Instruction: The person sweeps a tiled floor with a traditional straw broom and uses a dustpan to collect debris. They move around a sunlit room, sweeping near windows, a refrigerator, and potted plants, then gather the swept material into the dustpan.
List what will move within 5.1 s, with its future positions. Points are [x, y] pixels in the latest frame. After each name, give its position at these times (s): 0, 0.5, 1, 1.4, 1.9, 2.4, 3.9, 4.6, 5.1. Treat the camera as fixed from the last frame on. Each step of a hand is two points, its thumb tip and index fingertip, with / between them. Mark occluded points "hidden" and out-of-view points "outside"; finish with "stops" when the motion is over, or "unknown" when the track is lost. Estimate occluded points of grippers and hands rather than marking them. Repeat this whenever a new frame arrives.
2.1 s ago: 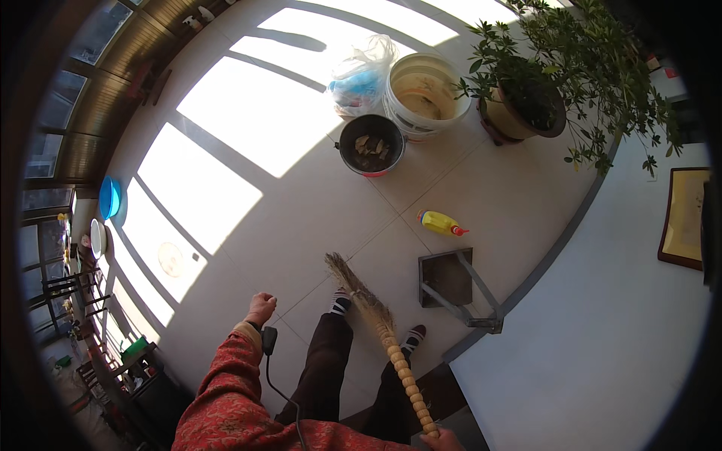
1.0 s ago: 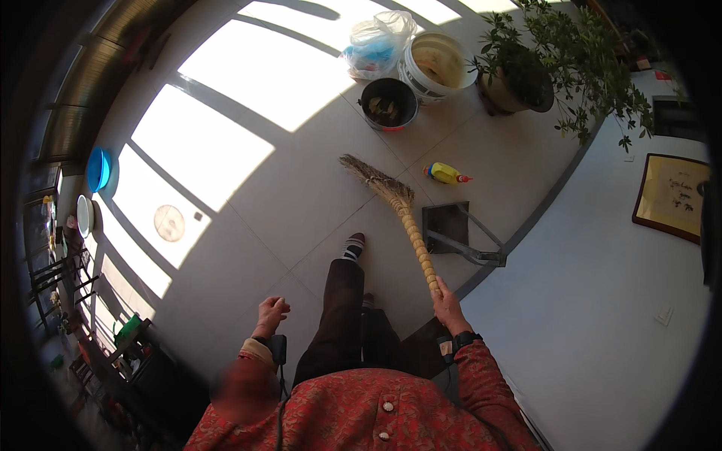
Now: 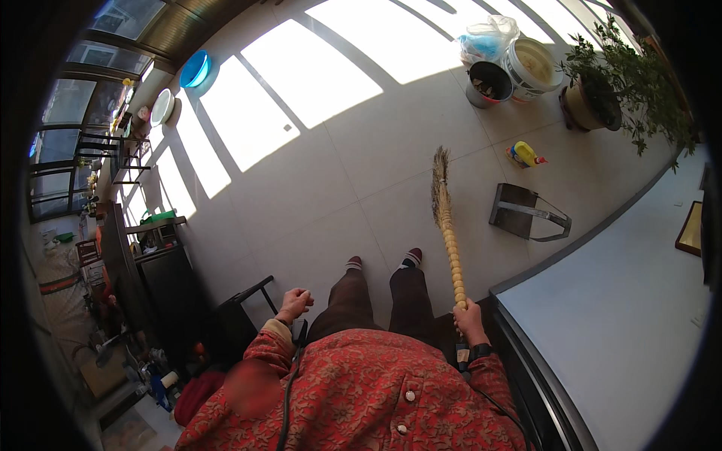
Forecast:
straw broom: [447, 225] [299, 290] [329, 235] [403, 180] [442, 222] [430, 185] [449, 147] [466, 249] [466, 276]
left hand: [308, 292]/[309, 294] [271, 330]/[274, 332] [268, 322]/[271, 324] [283, 265]/[286, 268] [292, 221]/[293, 225] [287, 148]/[288, 154] [338, 136]/[335, 141] [523, 188]/[519, 182] [556, 229]/[545, 224]
right hand: [456, 308]/[456, 306] [336, 319]/[340, 316] [375, 266]/[372, 259] [447, 226]/[445, 216] [422, 307]/[430, 301] [393, 179]/[389, 179] [434, 202]/[436, 202] [412, 318]/[415, 323] [388, 313]/[386, 320]

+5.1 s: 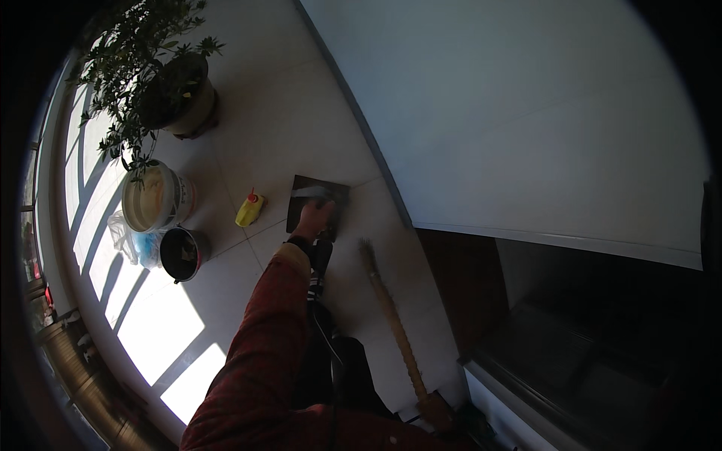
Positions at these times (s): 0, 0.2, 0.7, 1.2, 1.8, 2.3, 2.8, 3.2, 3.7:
straw broom: [388, 310] [394, 297] [385, 233] [333, 262] [249, 307] [284, 311] [293, 317] [299, 340] [299, 331]
long-handled metal dustpan: [320, 203] [318, 205] [307, 271] [277, 351] [264, 348] [267, 336] [270, 336] [270, 336] [273, 356]
left hand: [332, 203]/[327, 209] [332, 214]/[324, 227] [306, 325]/[296, 328] [276, 388]/[276, 392] [267, 388]/[264, 391] [271, 370]/[266, 374] [272, 358]/[268, 362] [272, 368]/[269, 371] [278, 386]/[276, 388]
right hand: [416, 407]/[423, 404] [415, 394]/[421, 395] [429, 298]/[434, 291] [358, 319]/[357, 302] [311, 349]/[306, 336] [363, 344]/[351, 331] [355, 371]/[349, 357] [383, 383]/[373, 365] [357, 384]/[351, 369]

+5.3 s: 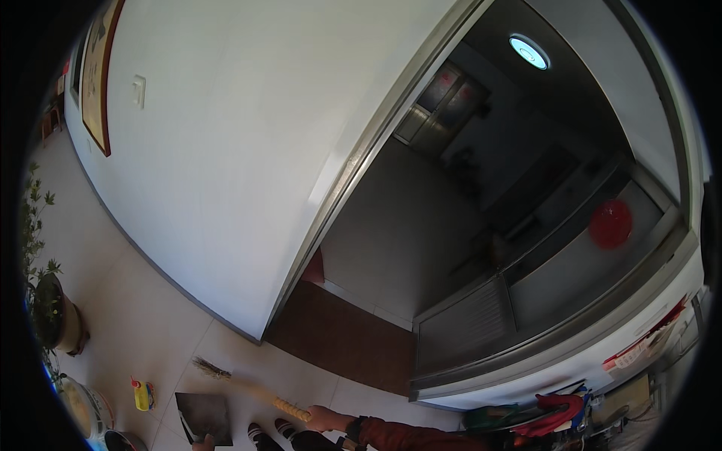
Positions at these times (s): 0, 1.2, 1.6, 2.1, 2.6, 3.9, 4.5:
straw broom: [257, 391] [265, 403] [323, 368] [322, 336] [343, 350] [343, 348] [341, 361]
long-handled metal dustpan: [204, 417] outside outside outside outside outside outside
left hand: [222, 448]/[212, 434] outside outside unknown
right hand: [308, 424]/[312, 424] [324, 426]/[318, 419] [376, 394]/[368, 386] [330, 359]/[328, 354] [375, 387]/[371, 376] [377, 380]/[371, 369] [384, 390]/[378, 380]

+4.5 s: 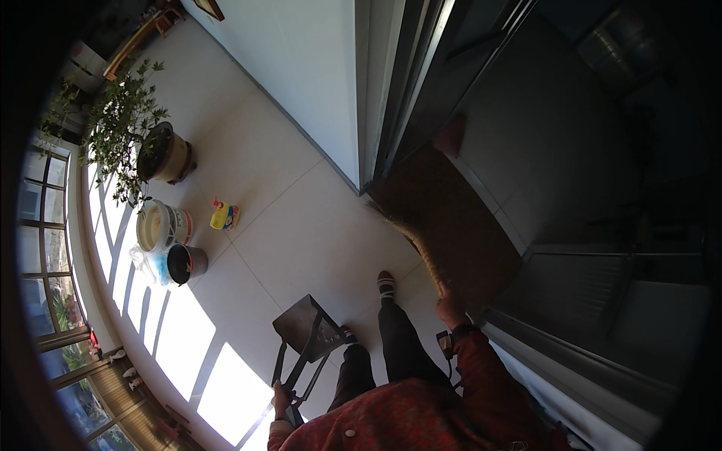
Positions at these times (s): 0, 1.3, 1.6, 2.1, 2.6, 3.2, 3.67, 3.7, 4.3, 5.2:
straw broom: [417, 240] [381, 254] [417, 266] [354, 283] [327, 249] [347, 262] [345, 287] [344, 295] [301, 224] [343, 268]
long-handled metal dustpan: [308, 329] [312, 355] [311, 340] [310, 336] [310, 333] [319, 299] [315, 295] [315, 295] [314, 299] [293, 299]
left hand: [287, 386]/[294, 388] [289, 393]/[301, 401] [289, 387]/[300, 394] [293, 381]/[298, 387] [303, 357]/[301, 366] [317, 314]/[311, 323] [324, 302]/[317, 312] [325, 303]/[318, 312] [311, 316]/[307, 326] [285, 318]/[284, 327]
right hand: [441, 298]/[443, 282] [419, 301]/[421, 294] [448, 326]/[451, 308] [347, 335]/[349, 341] [364, 303]/[363, 285] [412, 314]/[407, 297] [401, 343]/[394, 321] [404, 347]/[396, 326] [351, 268]/[348, 254] [403, 323]/[409, 324]

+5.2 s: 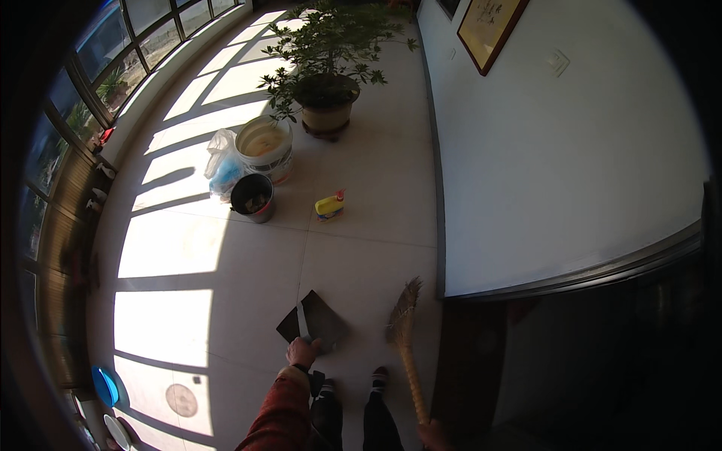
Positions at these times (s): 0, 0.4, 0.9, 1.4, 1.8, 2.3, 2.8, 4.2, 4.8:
straw broom: [405, 347] [390, 343] [378, 325] [255, 287] [132, 299] [116, 280] [89, 276] [84, 213] [87, 196]
left hand: [321, 344]/[306, 346] [311, 337]/[303, 342] [254, 394]/[253, 397] [227, 435]/[233, 440] [151, 423]/[156, 426] [148, 410]/[153, 413] [131, 380]/[136, 383] [66, 278]/[70, 280] [67, 251]/[69, 254]
right hand: [419, 423]/[420, 426] [425, 418]/[428, 427] [413, 387]/[415, 387] [339, 353]/[344, 349] [164, 331]/[169, 336] [134, 286]/[141, 286] [98, 272]/[102, 271] [90, 205]/[92, 205] [91, 193]/[94, 195]

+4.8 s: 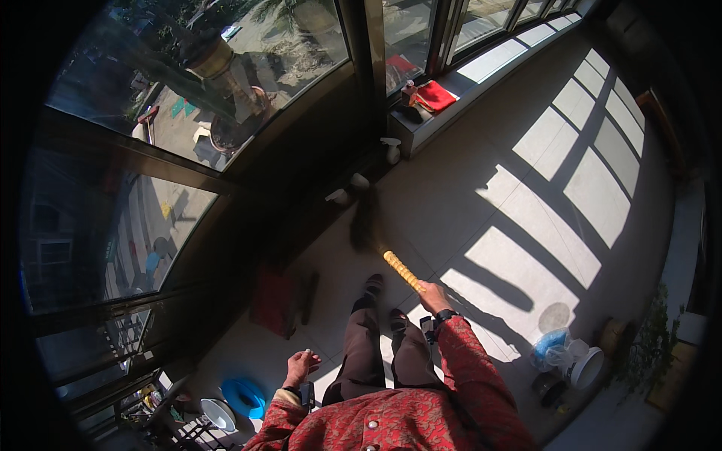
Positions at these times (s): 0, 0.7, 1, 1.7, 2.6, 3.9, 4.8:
straw broom: [384, 251] [407, 201] [443, 242] [482, 207] [492, 133] [571, 163] [557, 100]
left hand: [308, 351]/[312, 354] [306, 307]/[308, 313] [300, 304]/[302, 311] [345, 243]/[344, 250] [388, 152]/[387, 161] [456, 109]/[457, 113] [466, 85]/[464, 91]
right hand: [420, 287]/[419, 285] [453, 233]/[452, 234] [474, 296]/[476, 286] [500, 271]/[498, 266] [507, 182]/[504, 181] [578, 196]/[578, 196] [568, 129]/[568, 131]

